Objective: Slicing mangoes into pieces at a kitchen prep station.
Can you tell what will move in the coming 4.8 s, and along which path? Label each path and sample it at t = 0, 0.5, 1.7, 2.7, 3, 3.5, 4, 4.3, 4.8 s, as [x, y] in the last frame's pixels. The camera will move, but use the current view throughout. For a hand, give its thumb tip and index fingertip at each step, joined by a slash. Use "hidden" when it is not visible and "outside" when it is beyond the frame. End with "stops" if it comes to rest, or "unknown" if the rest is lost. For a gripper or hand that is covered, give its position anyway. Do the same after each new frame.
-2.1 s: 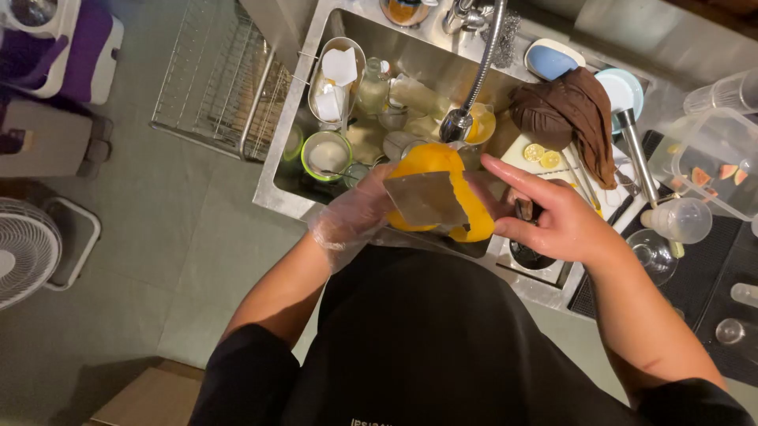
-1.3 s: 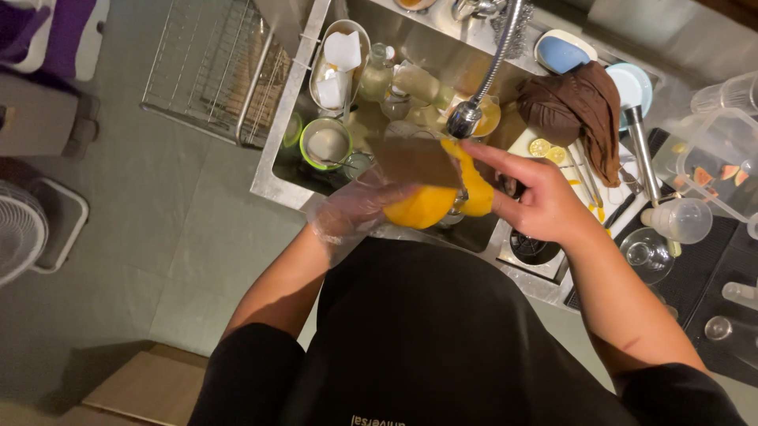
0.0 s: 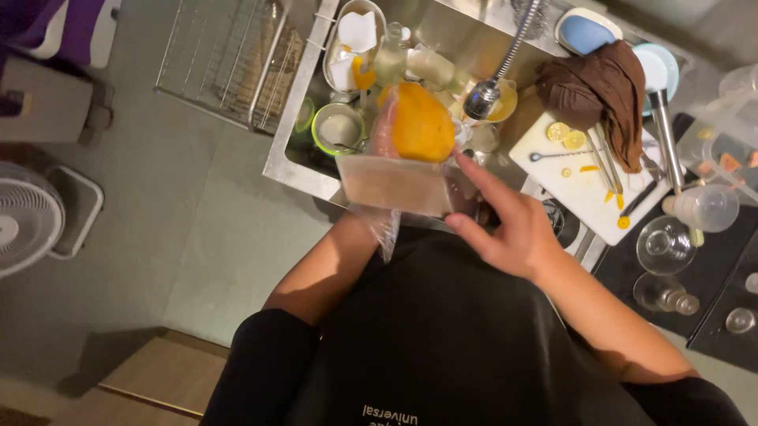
yellow mango: [418, 122] [448, 124] [457, 137] [464, 133] [465, 134] [455, 133] [440, 165] [390, 182] [339, 179]
steel cleaver with wooden handle: [400, 186] [413, 180] [414, 194] [425, 188] [416, 190] [431, 189] [422, 175] [416, 46] [377, 25]
strip of mango peel: hidden hidden hidden [478, 189] [477, 194] [473, 196] [457, 196] [432, 103] [346, 117]
left hand: [387, 100]/[421, 99] [422, 105]/[452, 107] [435, 119]/[467, 121] [441, 131]/[469, 122] [442, 142]/[470, 145] [425, 154]/[456, 139] [417, 190]/[437, 167] [368, 167]/[409, 156] [307, 167]/[351, 142]
right hand: [452, 221]/[467, 155] [450, 217]/[482, 147] [458, 224]/[486, 164] [472, 225]/[521, 156] [472, 229]/[514, 156] [484, 230]/[522, 152] [477, 215]/[501, 143] [455, 129]/[456, 75] [402, 73]/[373, 51]

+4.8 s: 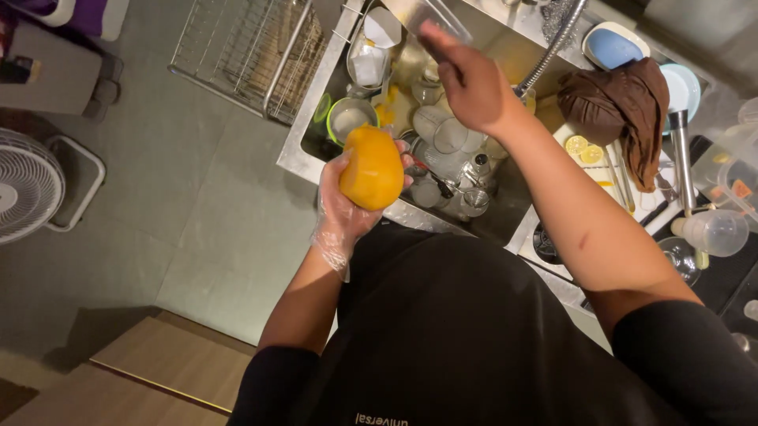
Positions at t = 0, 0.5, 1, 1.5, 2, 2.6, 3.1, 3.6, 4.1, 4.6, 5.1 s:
yellow mango: [372, 168] [472, 141] [483, 131] [482, 124] [496, 124] [496, 127] [510, 128] [509, 122] [488, 157] [492, 156] [484, 182]
steel cleaver with wooden handle: [426, 17] [542, 133] [537, 155] [453, 175] [454, 177] [452, 184] [465, 182] [484, 166] [450, 191] [458, 190] [482, 149]
left hand: [343, 152]/[387, 132] [446, 105]/[491, 97] [460, 96]/[490, 78] [440, 84]/[490, 80] [452, 89]/[504, 85] [450, 91]/[509, 87] [460, 101]/[502, 85] [531, 163]/[528, 102] [462, 137]/[499, 132] [487, 159]/[503, 138] [469, 145]/[506, 137]
right hand: [444, 68]/[419, 43] [562, 203]/[563, 164] [548, 215]/[551, 168] [489, 227]/[532, 152] [484, 220]/[547, 145] [484, 224]/[537, 152] [488, 220]/[553, 154] [500, 212]/[566, 157] [506, 235]/[531, 164] [510, 240]/[531, 163] [528, 215]/[540, 157]

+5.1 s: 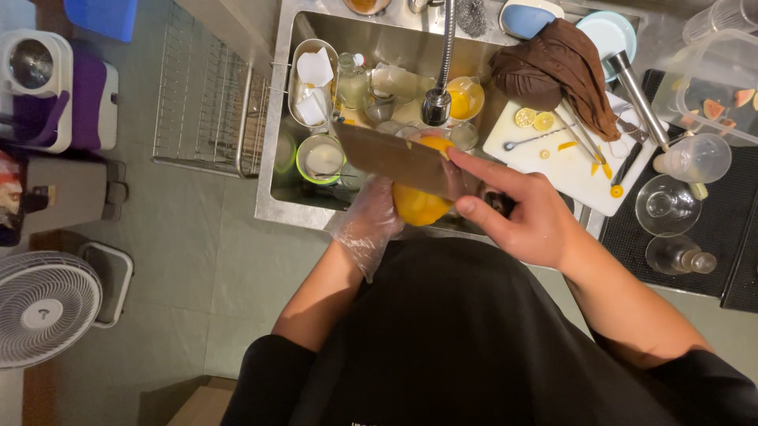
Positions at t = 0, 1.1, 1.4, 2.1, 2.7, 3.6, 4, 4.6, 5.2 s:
yellow mango: [423, 186] [419, 186] [425, 195] [428, 179] [420, 199] [423, 169] [422, 156] [421, 167] [442, 160]
steel cleaver with wooden handle: [398, 160] [415, 165] [416, 170] [454, 132] [431, 141] [440, 116] [421, 152] [421, 156] [524, 62]
left hand: [393, 157]/[433, 136] [387, 170]/[428, 134] [402, 183]/[433, 137] [396, 155]/[433, 133] [406, 149]/[443, 148] [394, 148]/[424, 140] [388, 134]/[418, 114] [390, 139]/[419, 134] [419, 135]/[447, 118]
right hand: [460, 208]/[454, 151] [477, 209]/[471, 137] [481, 215]/[466, 149] [496, 178]/[470, 150] [485, 195]/[458, 157] [487, 180]/[471, 141] [480, 197]/[474, 140] [479, 207]/[477, 146] [523, 140]/[511, 107]

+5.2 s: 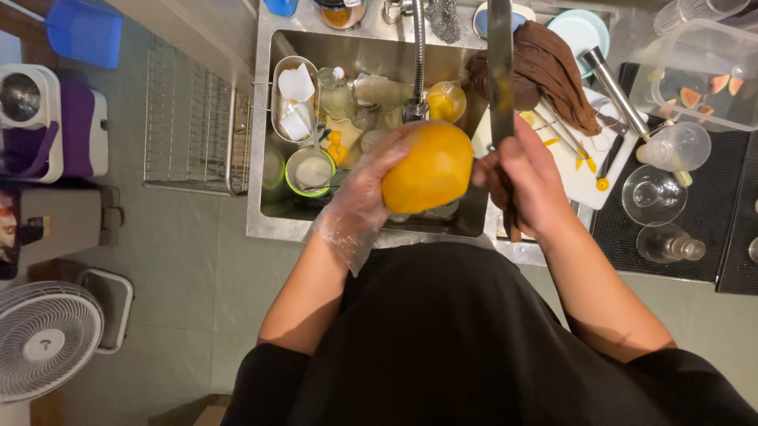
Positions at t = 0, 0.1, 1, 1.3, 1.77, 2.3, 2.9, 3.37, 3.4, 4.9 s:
yellow mango: [428, 168] [430, 175] [412, 168] [423, 181] [433, 183] [410, 155] [405, 142] [401, 147] [400, 148] [411, 147]
steel cleaver with wooden handle: [501, 69] [486, 72] [495, 68] [513, 63] [478, 79] [493, 80] [377, 227] [371, 215] stops
left hand: [404, 146]/[430, 126] [412, 154]/[439, 135] [376, 151]/[410, 136] [384, 171]/[427, 139] [426, 181]/[431, 148] [372, 141]/[387, 127] [373, 133]/[386, 110] [365, 120]/[404, 118] [365, 120]/[404, 118] [374, 125]/[402, 111]
right hand: [504, 145]/[492, 113] [485, 142]/[475, 127] [479, 135]/[471, 133] [490, 130]/[479, 126] [463, 146]/[458, 150] [437, 135]/[441, 132] [428, 243]/[450, 153] [419, 229]/[431, 152] [419, 228]/[430, 153] [420, 232]/[429, 160]

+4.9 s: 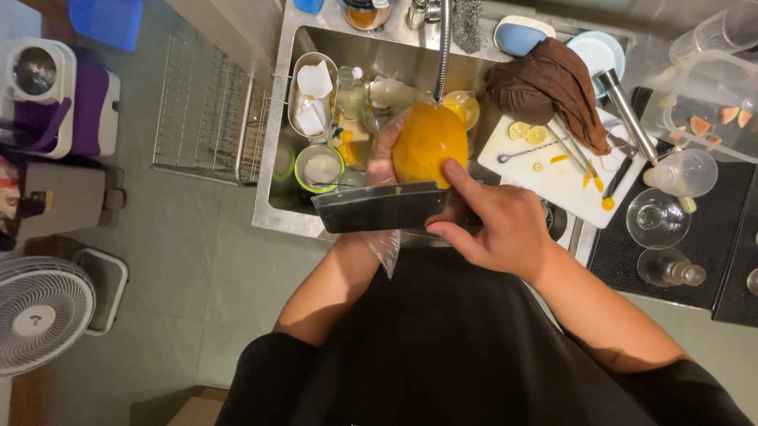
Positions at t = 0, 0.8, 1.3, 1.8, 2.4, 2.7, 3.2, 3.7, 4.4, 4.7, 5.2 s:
yellow mango: [430, 146] [426, 142] [428, 142] [427, 136] [431, 136] [412, 132] [424, 140] [406, 143] [412, 146] [418, 149] [412, 153]
steel cleaver with wooden handle: [383, 207] [394, 194] [392, 190] [406, 193] [392, 194] [410, 189] [402, 203] [419, 202] [402, 206] [396, 205] [404, 211]
strip of mango peel: hidden [446, 172] [445, 174] [428, 177] [435, 181] [420, 179] [433, 193] [418, 195] [423, 202] [434, 205] [429, 216]
left hand: [397, 120]/[425, 110] [398, 134]/[418, 115] [392, 134]/[424, 114] [399, 120]/[426, 107] [399, 130]/[429, 118] [392, 126]/[425, 112] [388, 130]/[414, 93] [384, 129]/[418, 99] [391, 142]/[423, 107] [393, 145]/[421, 102] [386, 160]/[421, 105]
right hand: [433, 228]/[451, 156] [447, 220]/[471, 146] [441, 219]/[453, 152] [451, 217]/[450, 165] [447, 211]/[459, 156] [454, 210]/[467, 153] [451, 218]/[453, 168] [462, 225]/[462, 172] [454, 230]/[460, 164] [451, 235]/[454, 163] [458, 239]/[459, 163]

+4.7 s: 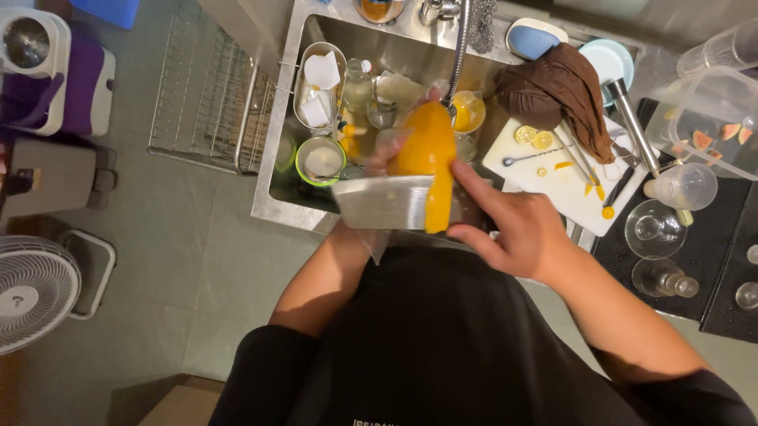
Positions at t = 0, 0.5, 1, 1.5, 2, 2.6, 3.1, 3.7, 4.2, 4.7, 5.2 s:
yellow mango: [424, 146] [419, 150] [419, 150] [417, 175] [412, 180] [378, 183] [377, 190] [339, 205] [342, 181] [383, 148] [384, 142]
steel cleaver with wooden handle: [400, 202] [408, 208] [406, 197] [414, 185] [397, 159] [371, 162] [356, 162] [343, 46] [347, 76] [354, 205] [343, 206]
strip of mango peel: [438, 204] [433, 214] [443, 216] [442, 207] [438, 191] [412, 178] [399, 190] [362, 94] hidden hidden hidden
left hand: [399, 141]/[429, 98] [393, 155]/[429, 101] [394, 157]/[427, 127] [386, 151]/[420, 121] [400, 172]/[409, 147] [358, 157]/[384, 140] [364, 159]/[388, 132] [314, 185]/[342, 174] [311, 165]/[330, 154] [348, 129]/[373, 121] [349, 129]/[373, 114]
right hand: [454, 235]/[461, 162] [461, 239]/[466, 162] [466, 235]/[464, 154] [467, 221]/[461, 141] [453, 202]/[445, 132] [430, 192]/[411, 139] [415, 193]/[397, 146] [386, 103]/[371, 65] [374, 124]/[362, 77] [406, 226]/[397, 156] [395, 225]/[393, 165]

